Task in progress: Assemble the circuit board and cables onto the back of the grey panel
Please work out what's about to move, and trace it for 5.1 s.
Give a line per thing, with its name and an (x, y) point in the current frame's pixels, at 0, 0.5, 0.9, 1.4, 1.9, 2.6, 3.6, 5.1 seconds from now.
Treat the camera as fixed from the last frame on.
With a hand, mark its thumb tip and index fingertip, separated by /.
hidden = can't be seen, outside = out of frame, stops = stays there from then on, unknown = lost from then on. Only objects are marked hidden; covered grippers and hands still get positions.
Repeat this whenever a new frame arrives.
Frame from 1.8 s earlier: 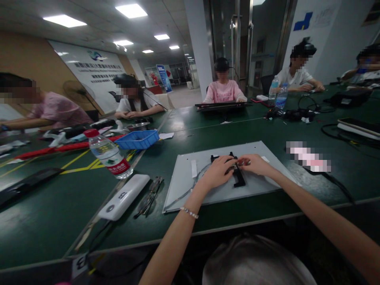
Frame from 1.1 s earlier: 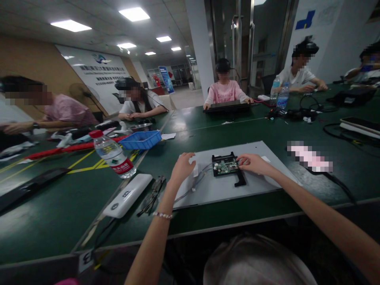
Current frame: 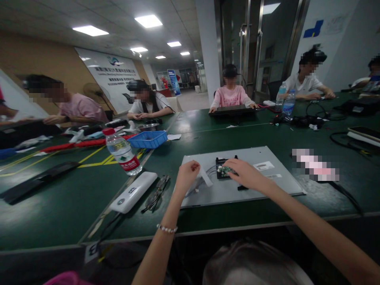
grey wire cable: (197, 185) (210, 172) (209, 172) (209, 172) (209, 172) (198, 186) stops
left hand: (199, 168)/(201, 168) (205, 180)/(207, 176) (205, 180)/(206, 177) (199, 184)/(205, 174) (201, 182)/(207, 173) (202, 180)/(207, 172) (199, 171)/(205, 168) (208, 172)/(214, 168)
right hand: (229, 173)/(222, 168) (210, 196)/(207, 189) (207, 209)/(206, 189) (207, 202)/(206, 190) (208, 197)/(207, 191) (246, 168)/(241, 164) (251, 164)/(247, 165) (252, 166)/(247, 164)

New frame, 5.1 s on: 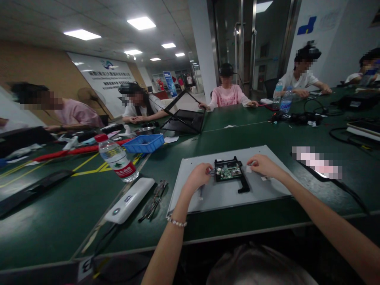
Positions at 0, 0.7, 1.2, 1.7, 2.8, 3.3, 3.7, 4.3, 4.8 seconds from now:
left hand: (207, 175)/(213, 171) (214, 171)/(216, 163) (239, 166)/(244, 163) (237, 170)/(243, 166) (236, 169)/(242, 166) (238, 169)/(243, 166) (231, 164)/(236, 160) (205, 160)/(208, 157) (199, 171)/(203, 169)
right hand: (252, 168)/(248, 166) (251, 162)/(246, 157) (247, 164)/(245, 163) (248, 165)/(247, 164) (249, 166)/(248, 166) (249, 167)/(249, 166) (251, 166)/(251, 165) stops

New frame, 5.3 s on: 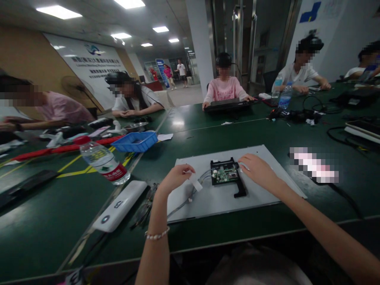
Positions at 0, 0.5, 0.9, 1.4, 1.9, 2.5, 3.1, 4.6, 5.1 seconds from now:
white tape strip: (195, 183) (200, 188) (200, 187) (205, 186) (205, 184) (206, 169) (193, 173) (202, 199) (196, 194)
grey wire cable: (191, 195) (191, 195) (191, 195) (197, 187) (197, 187) (196, 193) (195, 196) stops
left hand: (191, 174)/(195, 175) (194, 177)/(198, 177) (198, 176)/(201, 175) (198, 191)/(196, 189) (199, 188)/(197, 188) (206, 161)/(209, 158) (195, 162)/(199, 160) (201, 189)/(196, 185) (198, 169)/(193, 176)
right hand: (242, 165)/(238, 164) (221, 182)/(214, 176) (211, 189)/(205, 190) (214, 180)/(210, 180) (214, 179)/(209, 180) (224, 162)/(219, 163) (211, 182)/(207, 183) (217, 202)/(212, 190) (248, 170)/(250, 168)

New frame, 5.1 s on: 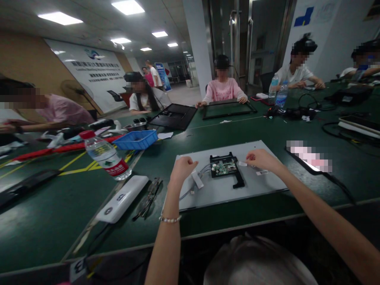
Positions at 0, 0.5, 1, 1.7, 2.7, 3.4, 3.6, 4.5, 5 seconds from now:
left hand: (197, 162)/(192, 169) (223, 167)/(225, 162) (229, 170)/(232, 163) (236, 173)/(240, 166) (215, 156)/(215, 158) (207, 154)/(208, 155) (203, 155)/(206, 151) (215, 175)/(215, 153) (216, 176)/(215, 152)
right hand: (246, 162)/(247, 162) (244, 164)/(242, 162) (243, 161)/(243, 162) (241, 166)/(240, 166) (246, 160)/(246, 162) (242, 162)/(239, 157) (242, 164)/(239, 160) (245, 166)/(239, 163) (244, 160)/(241, 157)

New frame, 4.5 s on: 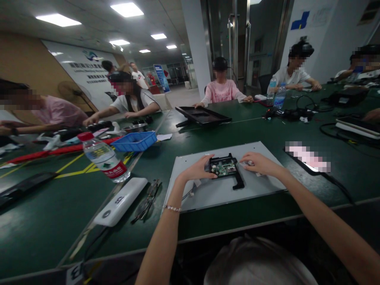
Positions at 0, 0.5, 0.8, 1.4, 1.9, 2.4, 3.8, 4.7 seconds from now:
left hand: (215, 176)/(215, 155) (216, 177)/(215, 154) (214, 170)/(212, 150) (202, 156)/(205, 148) (201, 154)/(202, 148) (200, 155)/(203, 149) (220, 180)/(215, 152) (220, 179)/(215, 152)
right hand: (245, 167)/(239, 164) (243, 161)/(241, 158) (225, 154)/(222, 152) (206, 156)/(204, 154) (207, 157)/(206, 156) (207, 152)/(206, 153) (218, 156)/(217, 158) (217, 158)/(217, 159)

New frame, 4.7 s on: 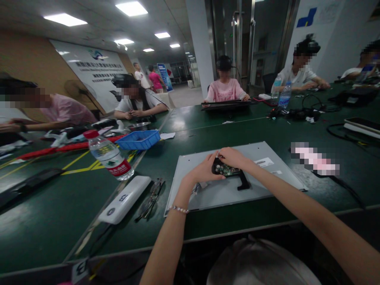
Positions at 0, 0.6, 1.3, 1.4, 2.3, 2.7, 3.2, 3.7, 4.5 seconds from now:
left hand: (224, 179)/(219, 151) (227, 173)/(226, 151) (232, 171)/(235, 156) (233, 172)/(237, 158) (238, 175)/(244, 166) (236, 173)/(241, 167) (236, 172)/(240, 168) (237, 172)/(241, 166) (200, 172)/(199, 166)
right hand: (221, 157)/(220, 158) (250, 163)/(245, 161) (247, 162)/(245, 162) (245, 162)/(245, 162) (245, 164)/(244, 164) (248, 164)/(247, 164) (245, 164)/(245, 164) (248, 164)/(247, 164) (251, 161)/(249, 161)

